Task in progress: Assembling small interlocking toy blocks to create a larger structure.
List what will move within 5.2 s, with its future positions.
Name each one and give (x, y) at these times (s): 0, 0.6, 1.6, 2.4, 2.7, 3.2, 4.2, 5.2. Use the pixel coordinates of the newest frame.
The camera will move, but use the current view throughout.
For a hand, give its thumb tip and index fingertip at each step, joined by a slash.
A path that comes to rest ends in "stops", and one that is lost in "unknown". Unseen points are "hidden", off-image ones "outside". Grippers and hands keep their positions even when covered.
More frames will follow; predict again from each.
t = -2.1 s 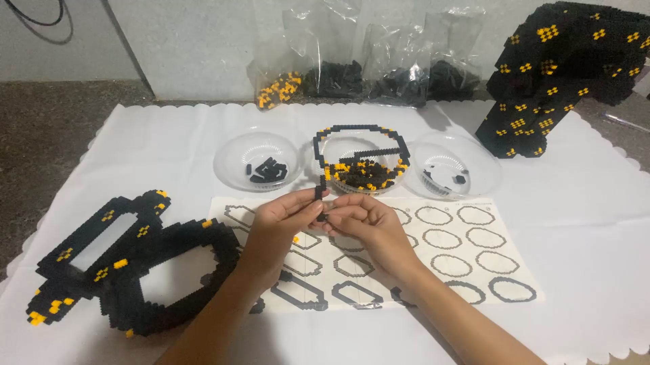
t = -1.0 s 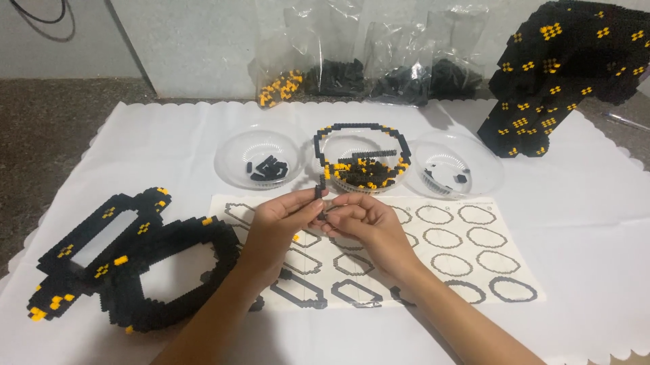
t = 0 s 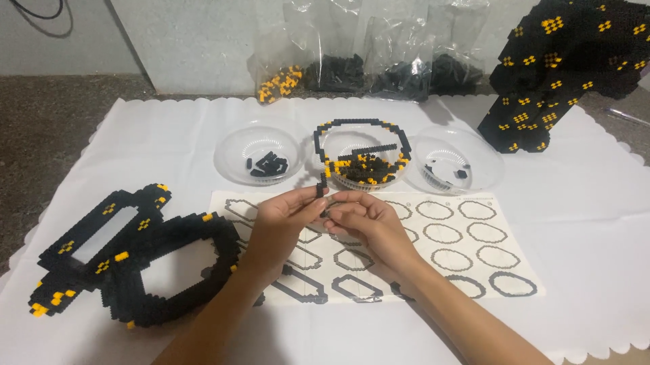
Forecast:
black and yellow angled block strip: (335, 164) (335, 166) (336, 171) (338, 170) (341, 173) (341, 176) (340, 220) (340, 219)
small white toy hammer: hidden hidden hidden hidden hidden hidden (296, 199) (313, 222)
left hand: (327, 197)/(330, 190) (327, 200)/(330, 195) (332, 208)/(332, 201) (329, 206)/(331, 197) (331, 212)/(331, 203) (328, 218)/(329, 207) (291, 206)/(287, 201) (306, 220)/(303, 236)
right hand: (337, 215)/(332, 200) (335, 218)/(329, 200) (335, 223)/(329, 205) (328, 223)/(329, 203) (330, 229)/(335, 206) (328, 233)/(332, 206) (347, 224)/(341, 215) (350, 222)/(343, 215)

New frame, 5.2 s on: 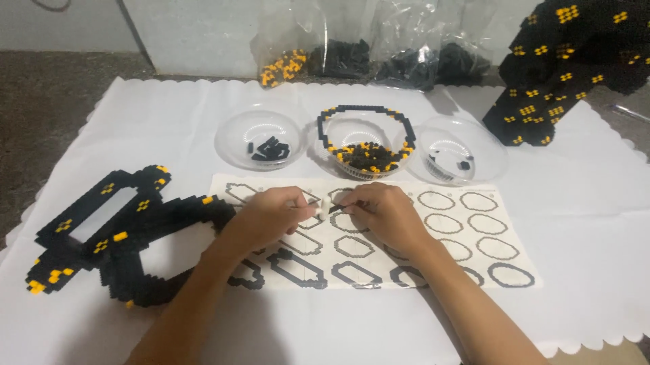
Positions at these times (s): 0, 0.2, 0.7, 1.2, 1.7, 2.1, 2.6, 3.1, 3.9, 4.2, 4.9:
black and yellow angled block strip: (342, 206) (339, 207) (345, 205) (328, 212) (336, 202) (322, 144) (334, 156) (335, 156) (327, 147) (342, 189) (343, 183)
small white toy hammer: (317, 207) (318, 203) (326, 194) (302, 191) (311, 189) stops
left hand: (309, 205)/(305, 221) (310, 207)/(305, 220) (312, 198)/(315, 210) (290, 194)/(286, 196) (319, 214)/(324, 208) (309, 181)/(307, 167) (319, 192)/(320, 183) (324, 194)/(321, 181) (319, 197)/(318, 186) (327, 225)/(332, 196) (324, 213)/(326, 192)
right hand: (353, 209)/(346, 202) (353, 209)/(346, 202) (351, 211)/(346, 198) (336, 216)/(332, 208) (339, 206)/(330, 193) (327, 217)/(328, 198) (326, 215)/(325, 210) (323, 215)/(323, 208) (397, 164)/(391, 155) (452, 167)/(447, 154) (443, 175)/(434, 161)

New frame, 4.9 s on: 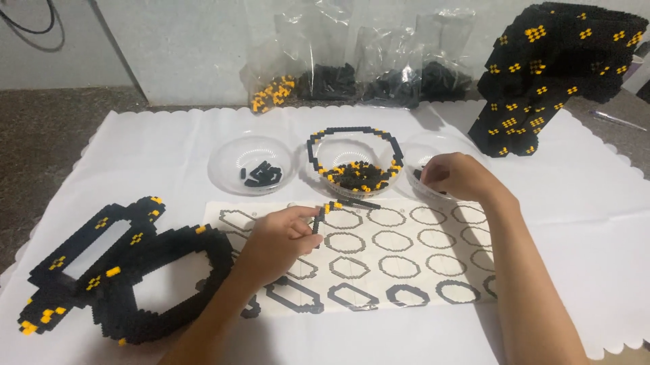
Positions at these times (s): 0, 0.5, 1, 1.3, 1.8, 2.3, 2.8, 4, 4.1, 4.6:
black and yellow angled block strip: (332, 207) (336, 211) (336, 224) (336, 224) (336, 224) (336, 224) (336, 224) (345, 216) (340, 199) (326, 174)
left hand: (315, 237)/(317, 215) (315, 239)/(319, 218) (319, 232)/(312, 218) (319, 227)/(315, 218) (335, 229)/(328, 199) (325, 216)/(325, 205) (319, 213)/(312, 206) (327, 231)/(329, 232) (322, 222)/(324, 216) (319, 207)/(312, 194)
right hand: (431, 190)/(422, 178) (447, 193)/(440, 177) (436, 192)/(430, 178) (440, 186)/(435, 167) (376, 188)/(369, 166) (339, 210)/(335, 191) (407, 161)/(399, 146) (318, 248)/(306, 244) (316, 251)/(305, 248) (315, 237)/(314, 233)

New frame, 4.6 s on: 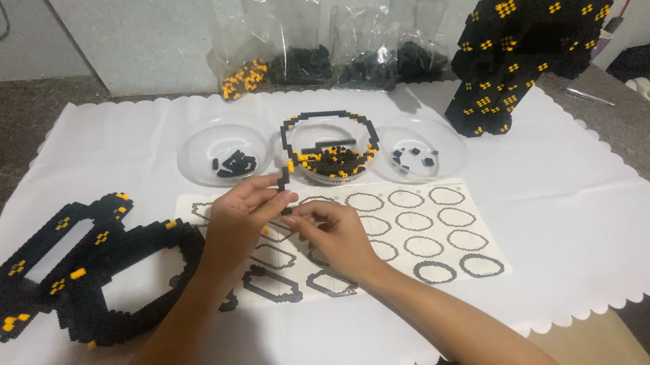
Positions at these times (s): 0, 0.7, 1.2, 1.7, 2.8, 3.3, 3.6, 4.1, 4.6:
black and yellow angled block strip: (298, 158) (301, 155) (300, 154) (298, 153) (294, 150) (280, 148) (279, 147) (267, 147) (277, 145)
left hand: (291, 193)/(285, 180) (297, 204)/(296, 194) (293, 209)/(293, 198) (289, 192)/(290, 190) (284, 189)/(286, 187) (283, 195)/(280, 181) (285, 194)/(280, 179) (277, 190)/(274, 179) (287, 193)/(283, 183)
right hand: (289, 223)/(288, 219) (295, 212)/(294, 211) (297, 213)/(294, 213) (300, 211)/(293, 208) (292, 214)/(297, 204) (298, 207)/(298, 200) (300, 203)/(294, 192) (299, 213)/(298, 197) (301, 211)/(302, 193)

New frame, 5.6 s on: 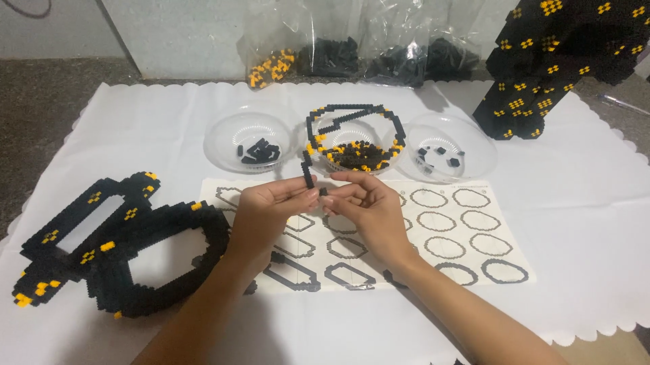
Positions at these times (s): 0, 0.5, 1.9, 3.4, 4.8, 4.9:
black and yellow angled block strip: (316, 140) (317, 142) (325, 144) (334, 211) stops
small white toy hammer: hidden hidden hidden hidden (317, 230) (321, 217)
left hand: (319, 190)/(317, 183) (323, 193)/(318, 184) (325, 197)/(321, 184) (302, 208)/(291, 194) (305, 226)/(318, 251) (307, 230)/(302, 242)
right hand: (325, 203)/(331, 177) (325, 205)/(330, 179) (325, 208)/(333, 179) (334, 230)/(327, 207) (342, 207)/(330, 210) (344, 210)/(331, 213)

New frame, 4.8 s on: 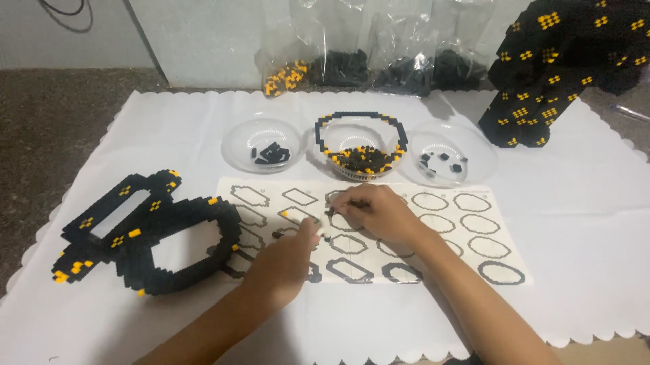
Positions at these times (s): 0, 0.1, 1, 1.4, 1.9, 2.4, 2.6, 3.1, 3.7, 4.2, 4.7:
small white toy hammer: (320, 228) (323, 215) (324, 195) (336, 192) (334, 197) (337, 197) (333, 197) (320, 202) (323, 214) (322, 227) (314, 185)
left hand: (308, 223)/(321, 248) (310, 226)/(306, 238) (316, 205)/(309, 209) (331, 202)/(320, 205) (330, 205)/(321, 212) (331, 204)/(318, 208) (329, 204)/(317, 208) (312, 220)/(306, 222) (312, 223)/(305, 234) (314, 235)/(304, 242) (311, 187)/(303, 190)
right hand: (344, 207)/(333, 210) (346, 211)/(334, 213) (351, 213)/(338, 208) (352, 210)/(341, 192) (351, 204)/(338, 186) (351, 203)/(339, 186) (351, 203)/(339, 190) (351, 203)/(338, 193) (353, 200)/(338, 196) (351, 202)/(340, 203) (323, 247)/(330, 229)

